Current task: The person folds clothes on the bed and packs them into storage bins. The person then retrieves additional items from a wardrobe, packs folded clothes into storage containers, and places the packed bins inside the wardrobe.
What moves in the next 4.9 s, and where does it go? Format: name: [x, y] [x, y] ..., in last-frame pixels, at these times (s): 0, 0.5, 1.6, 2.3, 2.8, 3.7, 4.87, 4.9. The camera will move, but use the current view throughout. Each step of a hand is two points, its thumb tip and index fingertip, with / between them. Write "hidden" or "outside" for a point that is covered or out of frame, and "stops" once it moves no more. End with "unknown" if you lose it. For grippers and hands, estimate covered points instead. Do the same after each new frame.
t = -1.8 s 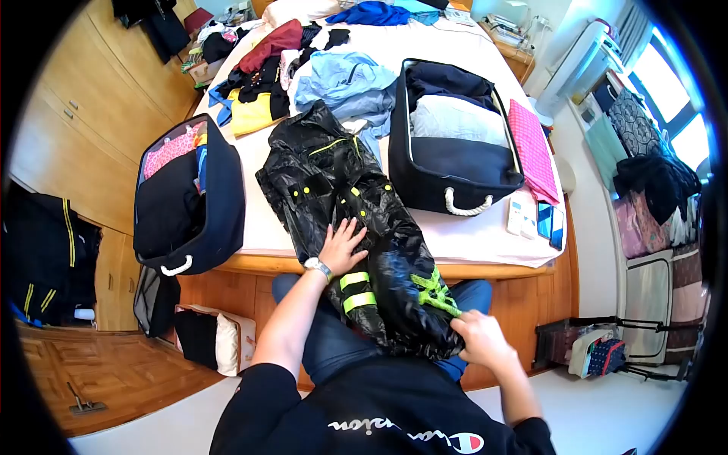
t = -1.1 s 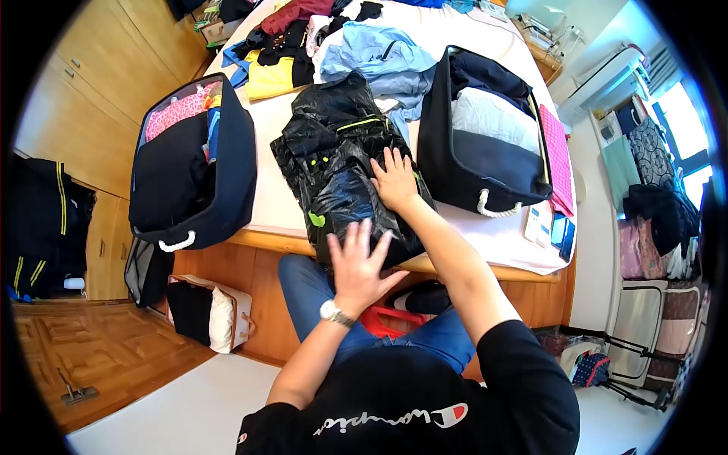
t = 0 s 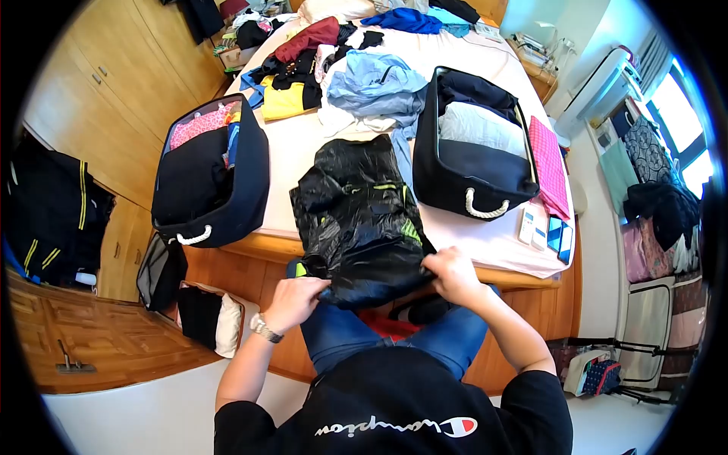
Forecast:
shiny black jacket with neon green trim: [361, 222] [342, 188] [350, 187] [406, 139] [487, 150] [497, 141] [486, 134] [485, 136]
left hand: [317, 296]/[327, 283] [340, 200]/[323, 171] [310, 188]/[311, 199] [297, 124]/[322, 124] [452, 119]/[463, 140] [491, 151]/[489, 107] [466, 184]/[459, 133] [465, 187]/[457, 135]
right hand: [436, 276]/[428, 267] [375, 137]/[379, 136] [387, 183]/[413, 194] [456, 144]/[450, 148] [529, 164]/[530, 170] [533, 129]/[550, 118] [496, 171]/[519, 150] [494, 175]/[517, 151]

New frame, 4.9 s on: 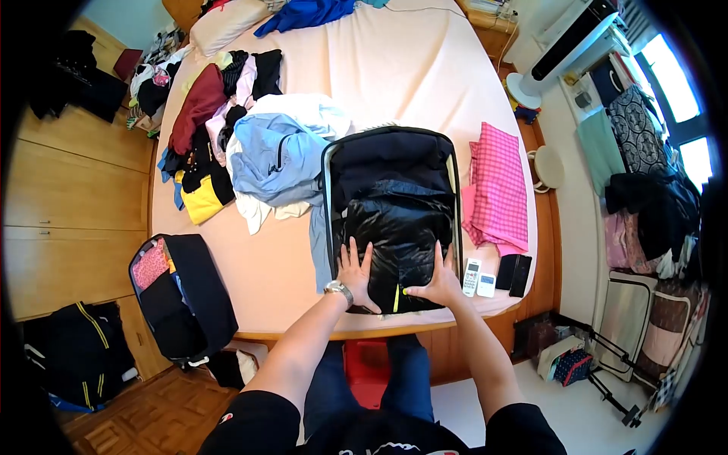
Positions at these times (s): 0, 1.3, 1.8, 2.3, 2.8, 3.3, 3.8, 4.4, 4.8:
shiny black jacket with neon green trim: [397, 243] [390, 242] [394, 233] [384, 238] [374, 247] stops
light blue shirt: [279, 162] [279, 162] [279, 162] [279, 162] [279, 162] [257, 198] [223, 333] [102, 286] [80, 242]
left hand: [377, 312]/[367, 242] [354, 295]/[334, 270] [350, 291]/[344, 282] [347, 288]/[345, 291] [295, 347]/[295, 347] [256, 397]/[256, 397] [211, 341]/[211, 326] unknown
right hand: [407, 293]/[443, 240] [389, 287]/[441, 259] [395, 292]/[439, 255] [353, 290]/[365, 251] [288, 247]/[281, 225] [271, 244]/[268, 238] [194, 338]/[196, 330] [188, 287]/[180, 268] unknown

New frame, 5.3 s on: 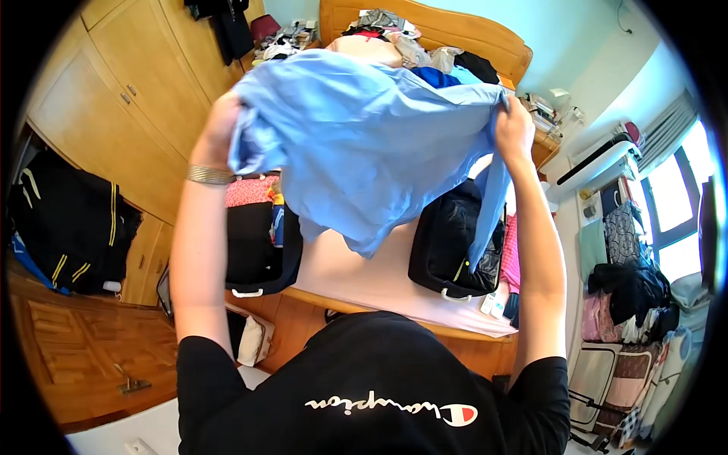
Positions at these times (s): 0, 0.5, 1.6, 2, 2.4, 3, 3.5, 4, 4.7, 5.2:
light blue shirt: [364, 142] [383, 226] [378, 250] [373, 213] [372, 270] [368, 297] [363, 230] [370, 213] [428, 222] [413, 238]
left hand: [262, 88]/[281, 80] [411, 228]/[412, 187] [317, 199]/[314, 191] [270, 225]/[276, 217] [274, 332]/[297, 315] [318, 283]/[324, 283] [363, 236]/[372, 222] [316, 208]/[320, 204] [371, 235]/[368, 216] [339, 247]/[333, 254]
right hand: [502, 108]/[507, 95] [404, 207]/[411, 192] [422, 208]/[416, 182] [465, 175]/[463, 155] [485, 294]/[461, 279] [408, 274]/[406, 268] [378, 233]/[362, 227] [407, 165]/[390, 153] [458, 175]/[452, 164] [478, 177]/[475, 167]

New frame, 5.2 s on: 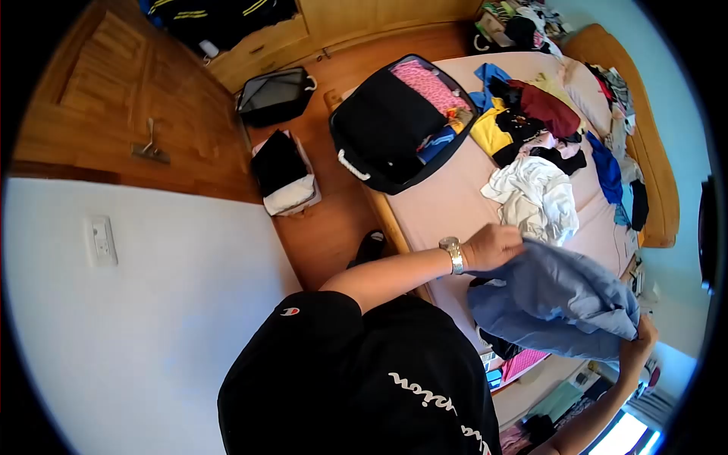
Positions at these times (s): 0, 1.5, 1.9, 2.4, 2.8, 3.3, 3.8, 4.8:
light blue shirt: [557, 301] [480, 329] [481, 293] [471, 321] [491, 319] [508, 314] [489, 255] [290, 157]
left hand: [523, 251]/[509, 248] [486, 324]/[495, 324] [470, 256]/[480, 256] [482, 294]/[475, 298] [479, 296]/[473, 305] [502, 285]/[497, 286] [475, 243]/[478, 241] [299, 178]/[310, 178]
right hand: [627, 326]/[632, 320] [498, 280]/[495, 255] [456, 295]/[456, 276] [455, 295]/[449, 283] [492, 361]/[479, 355] [513, 308]/[508, 290] [504, 245]/[512, 241] [322, 174]/[323, 183]

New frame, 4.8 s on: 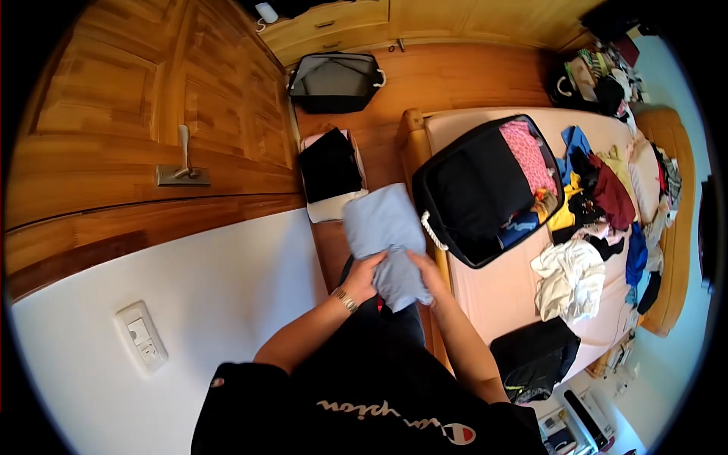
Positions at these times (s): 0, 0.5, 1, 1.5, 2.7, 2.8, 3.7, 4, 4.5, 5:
light blue shirt: [387, 241] [333, 220] [320, 172] [333, 173] [332, 171] [333, 164] [344, 181] stops
red plastic stool: hidden [375, 306] [375, 306] [375, 306] [375, 306] [375, 306] [392, 349] [387, 352] [394, 349] [389, 354]
left hand: [383, 251]/[393, 248] [330, 233]/[339, 234] [322, 190]/[307, 166] [337, 199]/[321, 175] [344, 195]/[319, 175] [337, 193]/[316, 171] [374, 234]/[372, 220] [414, 247]/[413, 231] [493, 245]/[507, 207] [477, 240]/[494, 198]
right hand: [410, 253]/[403, 252] [351, 233]/[350, 219] [337, 178]/[331, 173] [344, 158]/[348, 150] [346, 168]/[333, 148] [341, 171]/[337, 154] [398, 363]/[402, 359] [441, 354]/[444, 353] [403, 374]/[404, 374] [484, 326]/[499, 326]

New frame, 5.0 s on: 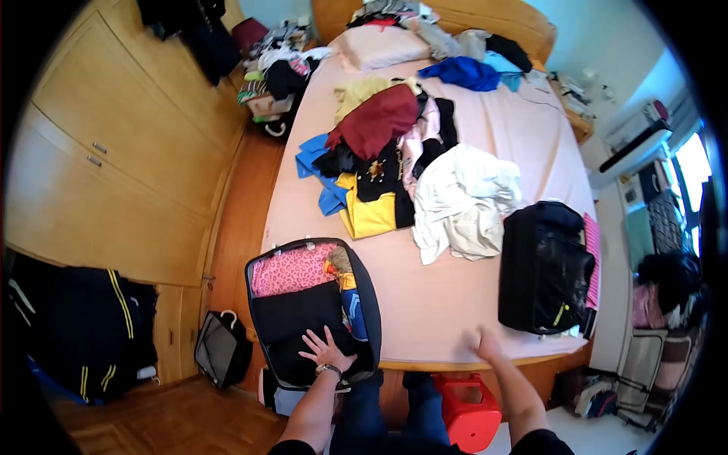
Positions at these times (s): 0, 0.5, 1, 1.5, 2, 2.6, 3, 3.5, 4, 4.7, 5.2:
cream white garment: [475, 233] [464, 244] [461, 364] [511, 389] [585, 327] [530, 373] [480, 365] [454, 404] [493, 372] [542, 322] [503, 381]
left hand: [357, 357]/[322, 326] [354, 355]/[320, 328] [392, 375]/[390, 359] [510, 354]/[523, 349] [500, 416]/[513, 383] [566, 335]/[592, 326] [447, 340]/[477, 313] [461, 401]/[474, 388] [466, 338]/[466, 328] [510, 289]/[537, 268] [435, 367]/[446, 359]
right hand: [468, 349]/[481, 325] [453, 268]/[453, 270] [462, 409]/[465, 402] [560, 385]/[572, 362] [677, 265]/[677, 256] [559, 359]/[589, 318] [552, 349]/[555, 349] [510, 415]/[514, 425] [616, 321]/[618, 322] [625, 310]/[636, 281] [566, 390]/[570, 386]

